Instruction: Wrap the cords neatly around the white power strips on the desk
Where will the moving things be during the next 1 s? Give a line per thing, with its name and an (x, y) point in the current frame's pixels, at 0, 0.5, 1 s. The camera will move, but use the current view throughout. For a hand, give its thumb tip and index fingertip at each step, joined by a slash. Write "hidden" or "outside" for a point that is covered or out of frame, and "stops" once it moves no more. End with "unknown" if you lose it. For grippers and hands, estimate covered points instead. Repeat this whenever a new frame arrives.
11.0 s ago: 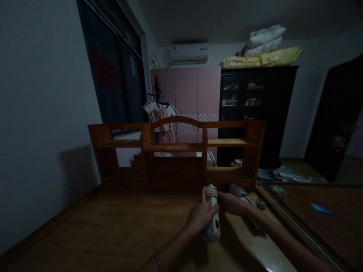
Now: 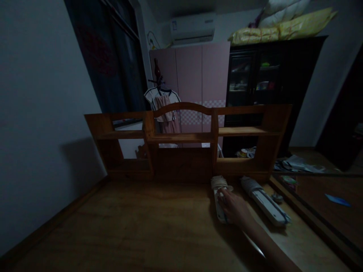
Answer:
right hand: (223, 200)/(220, 195) (223, 199)/(222, 190) (235, 190)/(234, 191)

